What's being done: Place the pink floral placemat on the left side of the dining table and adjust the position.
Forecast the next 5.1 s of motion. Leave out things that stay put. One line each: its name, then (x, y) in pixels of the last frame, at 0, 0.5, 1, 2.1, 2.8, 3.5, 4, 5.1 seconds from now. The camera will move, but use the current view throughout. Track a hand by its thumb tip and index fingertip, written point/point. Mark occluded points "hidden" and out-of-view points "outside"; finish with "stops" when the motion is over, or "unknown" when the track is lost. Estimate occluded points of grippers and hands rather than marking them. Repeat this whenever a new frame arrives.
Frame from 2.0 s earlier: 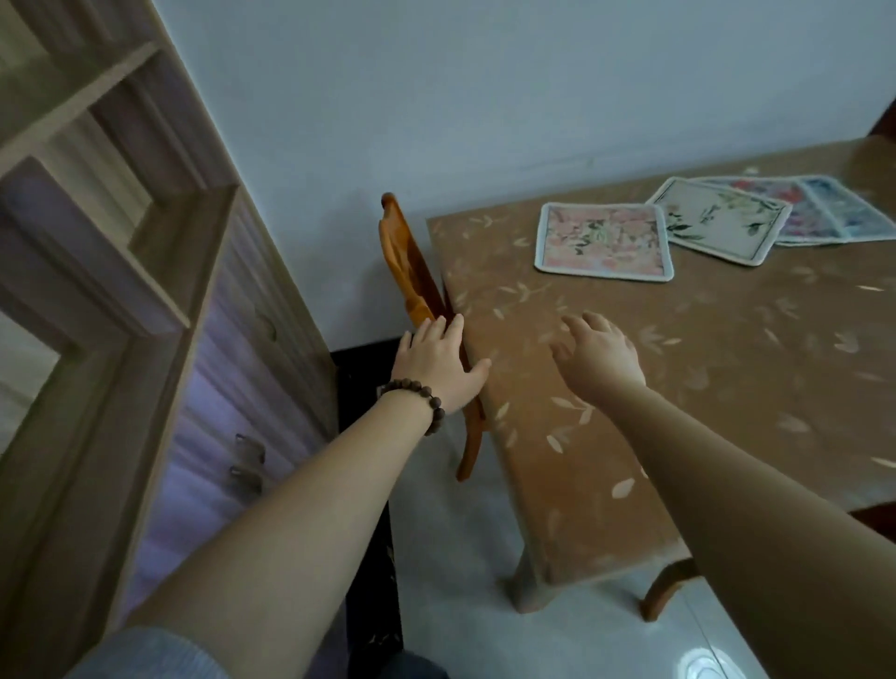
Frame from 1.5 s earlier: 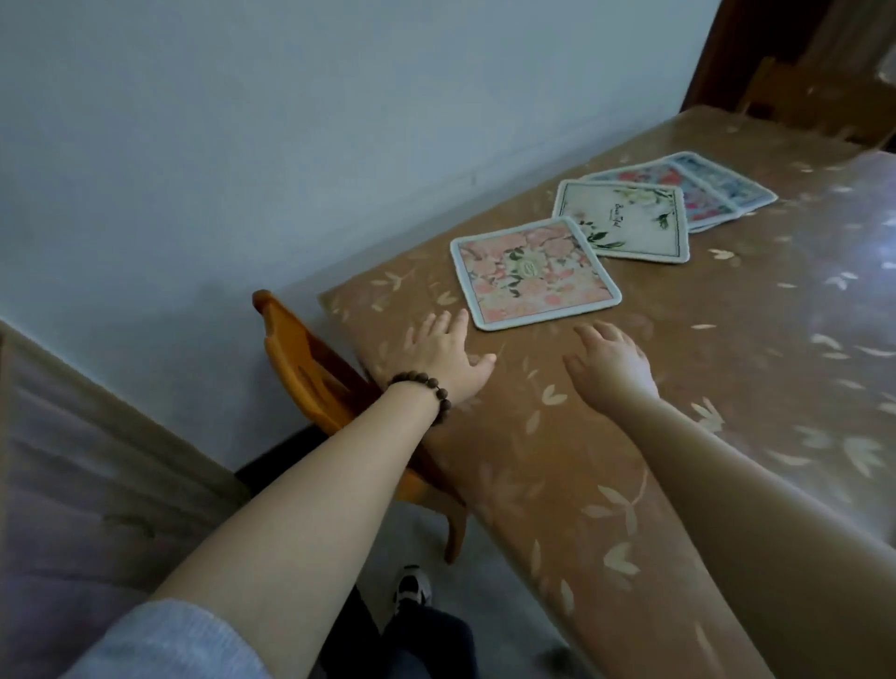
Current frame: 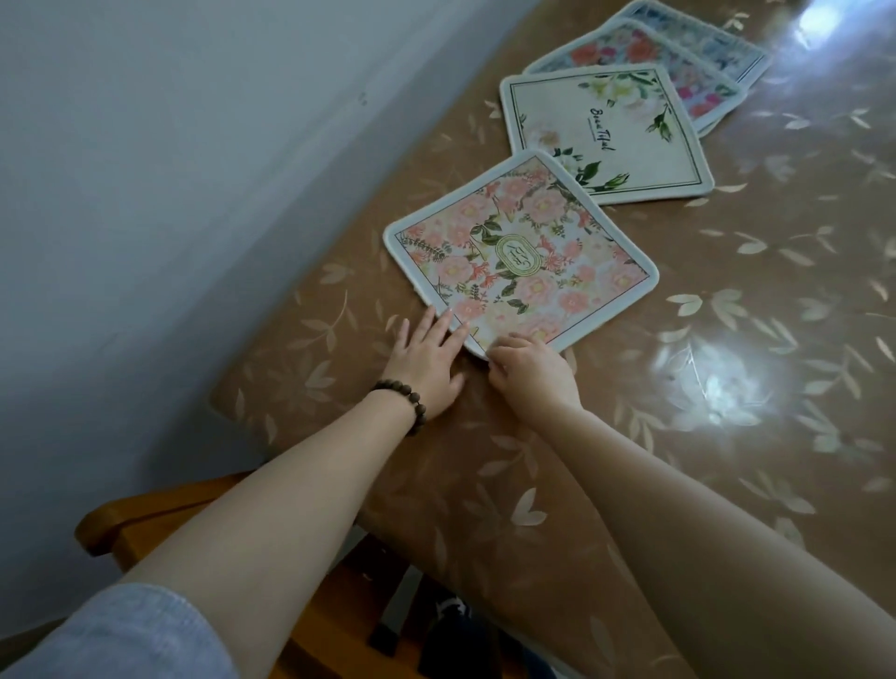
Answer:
pink floral placemat: (519, 255) (504, 291) (477, 355) (497, 388) (498, 383) (486, 381) (473, 396) (446, 361)
left hand: (465, 366)/(467, 318) (482, 377)/(493, 347) (546, 447)/(536, 416) (450, 400)/(438, 332) (418, 409)/(408, 344) (386, 482)/(387, 374) (355, 509)/(367, 401) (632, 545)/(643, 459)
right hand: (493, 357)/(490, 360) (558, 409)/(547, 402) (592, 435)/(578, 412) (534, 462)/(584, 426) (519, 439)/(569, 411) (484, 486)/(548, 445) (453, 524)/(509, 472) (732, 631)/(817, 622)

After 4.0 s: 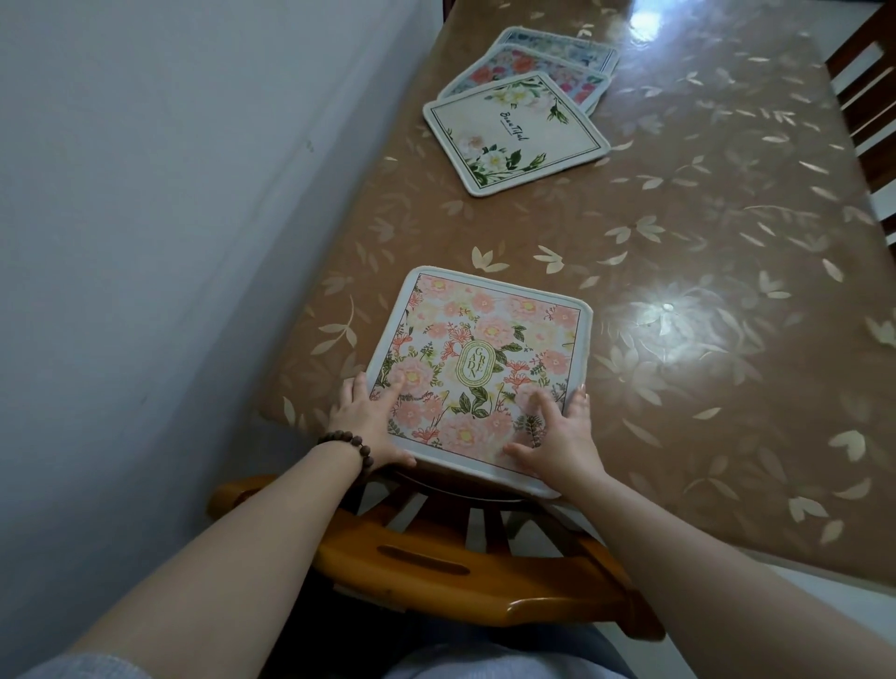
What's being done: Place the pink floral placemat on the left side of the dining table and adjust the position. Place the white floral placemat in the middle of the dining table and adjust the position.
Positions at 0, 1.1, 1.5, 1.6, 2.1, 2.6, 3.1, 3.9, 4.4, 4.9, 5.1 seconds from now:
left hand: (417, 458)/(399, 371) (640, 398)/(628, 338) (817, 433)/(805, 365) (862, 442)/(850, 372) outside outside outside outside/(854, 139) outside/(858, 147) (803, 124)/(758, 130) (748, 120)/(701, 126)
right hand: (502, 440)/(532, 388) (727, 430)/(779, 404) outside outside outside outside outside outside/(887, 55) (876, 88)/(836, 78) (777, 97)/(741, 85) (731, 102)/(698, 89)

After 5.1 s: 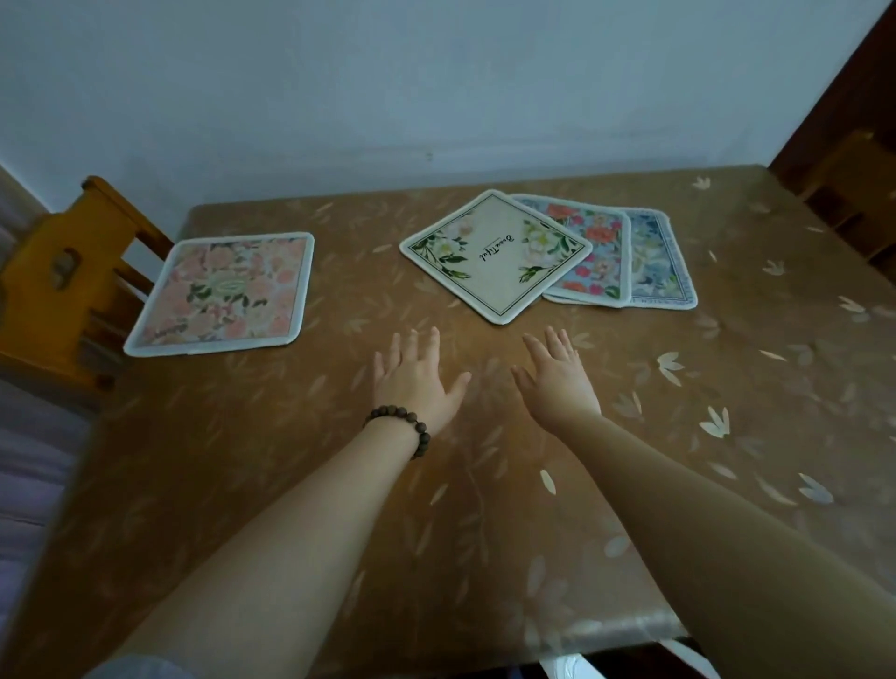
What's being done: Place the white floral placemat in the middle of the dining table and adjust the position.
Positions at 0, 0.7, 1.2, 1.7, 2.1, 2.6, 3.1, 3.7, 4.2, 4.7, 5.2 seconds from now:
white floral placemat with lettering: (496, 251) (497, 249) (486, 282) (473, 401) (453, 479) (450, 490) (446, 481) (450, 474) (448, 474) (454, 469) (452, 477)
left hand: (465, 367)/(431, 322) (513, 313)/(498, 280) (459, 347)/(476, 328) (421, 479)/(417, 451) (395, 579)/(390, 540) (421, 604)/(370, 524) (442, 608)/(382, 527) (423, 589)/(388, 523) (383, 488)/(355, 434) (377, 491)/(357, 447) (395, 594)/(375, 536)
right hand: (516, 361)/(529, 330) (522, 304)/(520, 282) (505, 342)/(496, 331) (459, 482)/(456, 466) (435, 579)/(433, 556) (494, 575)/(533, 500) (497, 544)/(518, 471) (496, 507)/(517, 447) (459, 573)/(514, 521) (477, 544)/(524, 491) (491, 486)/(501, 434)

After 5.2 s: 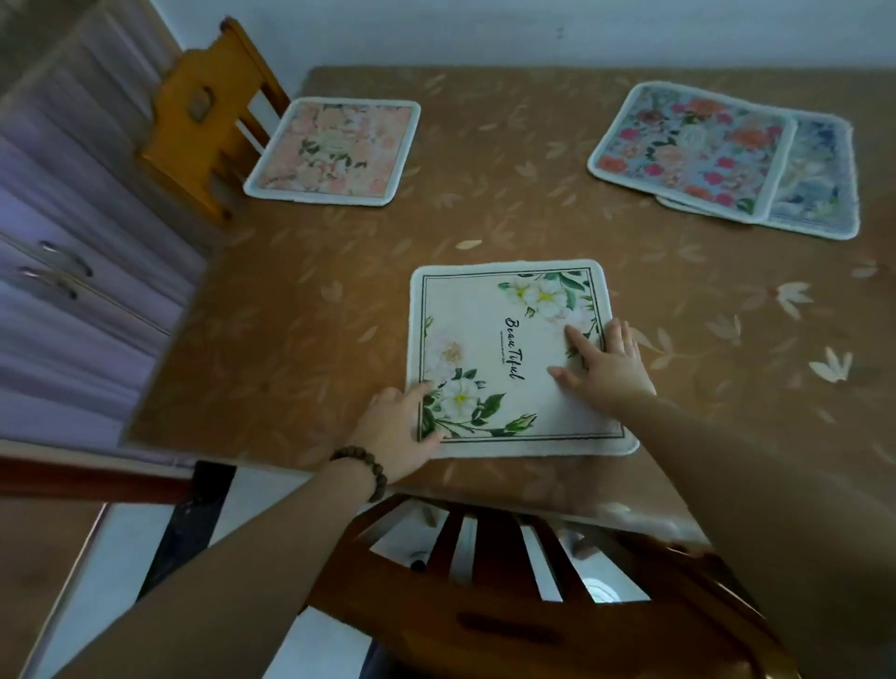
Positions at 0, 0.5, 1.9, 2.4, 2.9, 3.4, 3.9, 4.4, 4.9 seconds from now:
white floral placemat with lettering: (514, 351) (525, 364) (506, 367) (520, 377) (520, 381) (519, 386) (510, 386) stops
left hand: (442, 426)/(433, 378) (446, 423)/(449, 382) (433, 450)/(416, 379) (457, 485)/(434, 422) (450, 485)/(410, 400) (443, 488)/(408, 409) (435, 486)/(407, 412) (481, 455)/(441, 389) (621, 433)/(593, 362)
right hand: (551, 365)/(572, 324) (556, 375)/(579, 336) (556, 422)/(589, 362) (542, 508)/(603, 416) (561, 507)/(627, 422) (565, 509)/(618, 428) (561, 507)/(608, 428) (579, 467)/(651, 415) (767, 491)/(843, 460)

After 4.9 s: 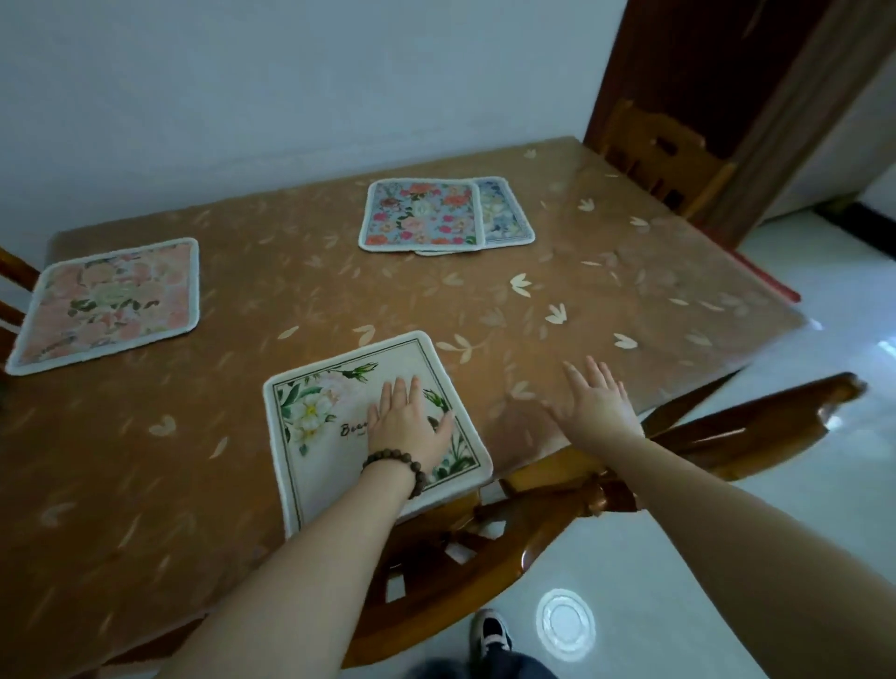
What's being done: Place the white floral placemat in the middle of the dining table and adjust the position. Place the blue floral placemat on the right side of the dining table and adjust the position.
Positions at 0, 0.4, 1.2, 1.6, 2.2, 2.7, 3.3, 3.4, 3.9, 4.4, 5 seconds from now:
light blue placemat with pink roses: (421, 213) (421, 213) (421, 213) (421, 213) (421, 213) (422, 210) (440, 217) (453, 226) (509, 276) (561, 303) (591, 328)
left hand: (449, 405)/(412, 369) (564, 385)/(526, 346) (638, 340)/(587, 319) (591, 316)/(543, 298) (519, 260)/(479, 250) (487, 247)/(467, 228) (472, 263)/(477, 253) (481, 277)/(485, 266) (536, 328)/(539, 325) (546, 364)/(550, 362) (616, 397)/(553, 357)
right hand: (540, 393)/(566, 356) (662, 384)/(693, 355) (700, 320)/(692, 289) (640, 294)/(630, 270) (542, 252)/(539, 236) (481, 239)/(470, 225) (495, 247)/(483, 236) (505, 251)/(493, 241) (571, 288)/(553, 277) (618, 342)/(599, 326) (647, 372)/(630, 328)

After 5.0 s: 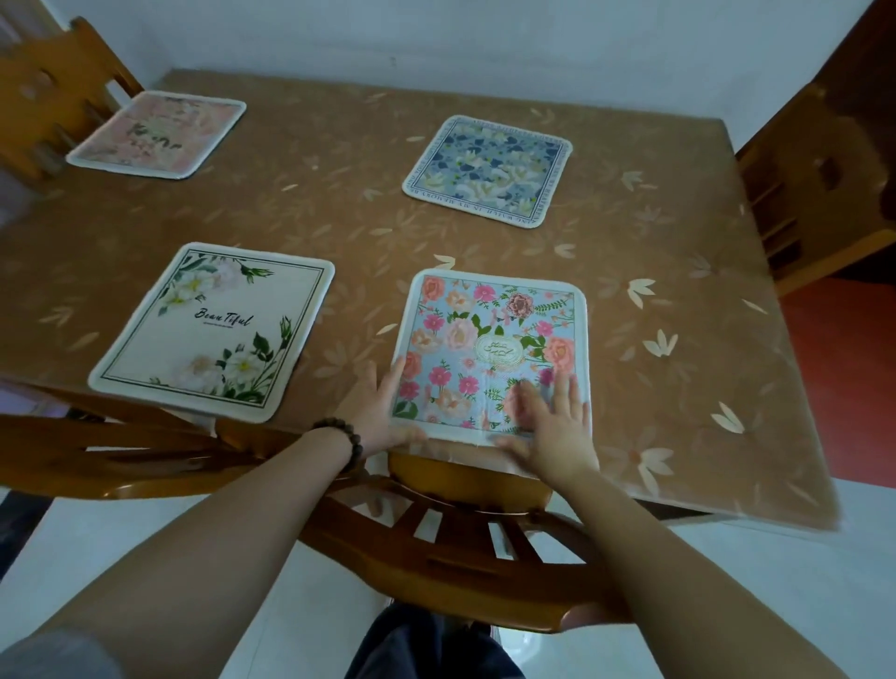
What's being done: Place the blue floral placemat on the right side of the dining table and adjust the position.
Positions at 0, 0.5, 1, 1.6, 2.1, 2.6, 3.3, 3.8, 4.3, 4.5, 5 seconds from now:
light blue placemat with pink roses: (496, 351) (496, 348) (496, 334) (497, 333) (489, 329) (488, 343) (475, 365) (487, 366) (489, 366) (489, 371) (488, 375)
left hand: (429, 432)/(403, 354) (441, 426)/(405, 350) (400, 347)/(395, 303) (463, 400)/(425, 353) (438, 367)/(410, 324) (426, 382)/(401, 343) (417, 450)/(376, 388) (431, 448)/(392, 399) (428, 446)/(394, 393) (424, 448)/(393, 397) (459, 394)/(427, 345)
right hand: (493, 430)/(527, 374) (507, 412)/(559, 377) (465, 414)/(506, 388) (557, 341)/(577, 312) (548, 363)/(569, 344) (519, 426)/(558, 391) (514, 462)/(557, 406) (516, 462)/(567, 409) (530, 460)/(560, 418) (529, 465)/(558, 423) (585, 429)/(637, 400)

